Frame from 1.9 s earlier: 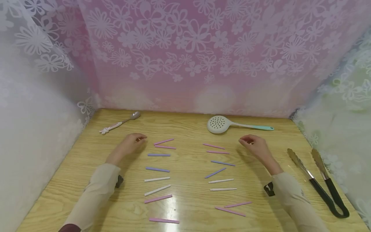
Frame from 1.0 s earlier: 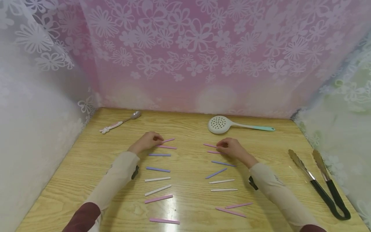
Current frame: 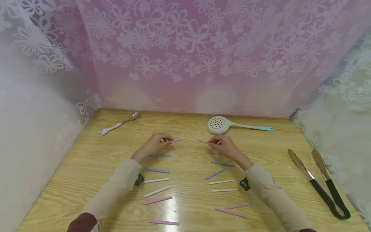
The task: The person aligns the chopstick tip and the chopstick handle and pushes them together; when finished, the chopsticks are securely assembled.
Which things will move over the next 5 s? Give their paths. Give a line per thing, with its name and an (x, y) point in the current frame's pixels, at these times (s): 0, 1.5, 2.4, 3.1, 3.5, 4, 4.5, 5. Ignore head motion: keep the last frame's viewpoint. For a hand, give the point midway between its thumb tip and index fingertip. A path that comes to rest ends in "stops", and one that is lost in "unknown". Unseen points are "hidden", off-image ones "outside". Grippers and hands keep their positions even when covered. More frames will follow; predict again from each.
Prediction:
pink chopstick handle: (176, 140) (183, 144) (184, 144) (183, 142) (181, 139) stops
pink chopstick tip: (206, 142) (200, 144) (200, 144) (202, 142) (201, 140) (199, 141) stops
left hand: (177, 142) (184, 145) (185, 144) (182, 143) (179, 140) (178, 140) stops

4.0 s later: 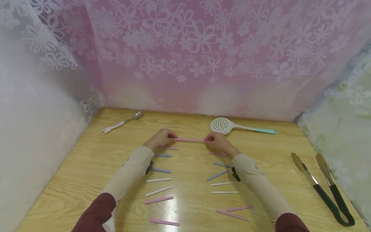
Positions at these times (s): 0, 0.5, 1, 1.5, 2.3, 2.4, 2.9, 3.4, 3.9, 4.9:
pink chopstick handle: (168, 148) (168, 148) (168, 148) (168, 148) (168, 148) (168, 148) (175, 146) (184, 146) stops
pink chopstick tip: (219, 154) (219, 154) (219, 154) (219, 154) (219, 155) (219, 155) (214, 150) (204, 149) stops
left hand: (181, 140) (179, 139) (179, 138) (173, 141) (171, 148) (171, 148) (178, 146) (186, 147) stops
right hand: (209, 142) (208, 143) (209, 141) (220, 144) (224, 154) (224, 154) (218, 151) (208, 150) stops

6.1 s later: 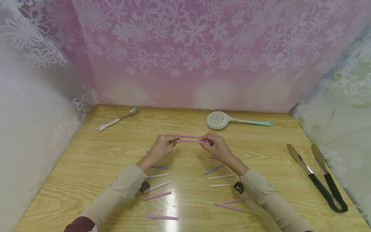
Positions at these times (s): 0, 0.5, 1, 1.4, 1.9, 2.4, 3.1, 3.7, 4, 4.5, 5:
blue chopstick tip: (213, 158) (213, 158) (213, 158) (213, 158) (213, 158) (213, 158) (213, 158) (213, 158) (213, 158) (223, 160) (223, 159)
left hand: (184, 140) (183, 141) (177, 142) (174, 139) (174, 140) (173, 139) (174, 140) (173, 139) (170, 142) (163, 149) (163, 152)
right hand: (202, 142) (207, 141) (207, 144) (205, 142) (208, 142) (208, 142) (209, 142) (211, 141) (218, 144) (228, 152) (228, 159)

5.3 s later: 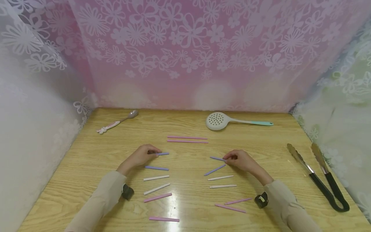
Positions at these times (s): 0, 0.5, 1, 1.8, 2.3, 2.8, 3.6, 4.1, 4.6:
blue chopstick handle: (160, 154) (167, 152) (180, 152) (183, 155) (183, 156) (184, 158) (178, 153) (176, 150) (177, 146)
blue chopstick tip: (220, 159) (213, 155) (201, 154) (199, 155) (199, 156) (199, 158) (200, 154) (197, 150) (198, 147)
left hand: (164, 154) (170, 152) (183, 152) (186, 155) (187, 156) (188, 158) (179, 153) (174, 150) (175, 146)
right hand: (228, 160) (220, 156) (209, 156) (205, 156) (205, 157) (205, 160) (208, 156) (209, 152) (209, 148)

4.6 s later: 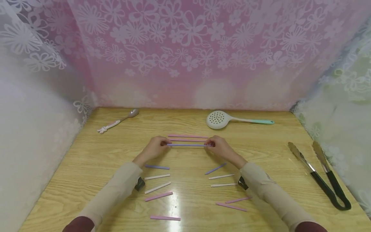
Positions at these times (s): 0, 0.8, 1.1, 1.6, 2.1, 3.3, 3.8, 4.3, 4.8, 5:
blue chopstick handle: (157, 168) (157, 168) (157, 168) (157, 168) (157, 168) (158, 169) (159, 169) (165, 166) (176, 162) (177, 162)
blue chopstick tip: (216, 169) (216, 169) (216, 169) (216, 169) (216, 169) (215, 171) (215, 171) (211, 167) (202, 162) (201, 162)
left hand: (175, 146) (175, 146) (174, 145) (174, 145) (171, 144) (164, 165) (164, 167) (169, 165) (180, 161) (182, 161)
right hand: (210, 147) (209, 147) (209, 146) (209, 146) (213, 143) (222, 169) (222, 168) (219, 165) (211, 162) (210, 162)

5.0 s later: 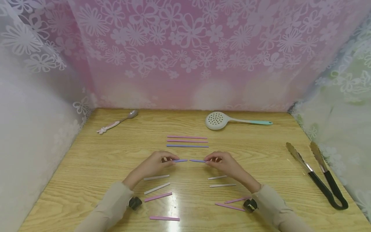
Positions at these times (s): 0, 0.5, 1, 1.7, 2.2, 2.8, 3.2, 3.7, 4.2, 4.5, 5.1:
blue chopstick handle: (177, 161) (179, 161) (182, 162) (181, 162) (181, 158) (176, 152) stops
blue chopstick tip: (200, 161) (199, 161) (197, 162) (197, 162) (200, 159) (198, 153) stops
left hand: (181, 161) (182, 161) (185, 162) (185, 161) (182, 157) (176, 153) (175, 152) (175, 152) (175, 151) (174, 151) (169, 151)
right hand: (209, 162) (208, 162) (205, 163) (203, 162) (207, 159) (210, 154) (208, 152) (208, 152) (209, 151) (209, 152) (215, 151)

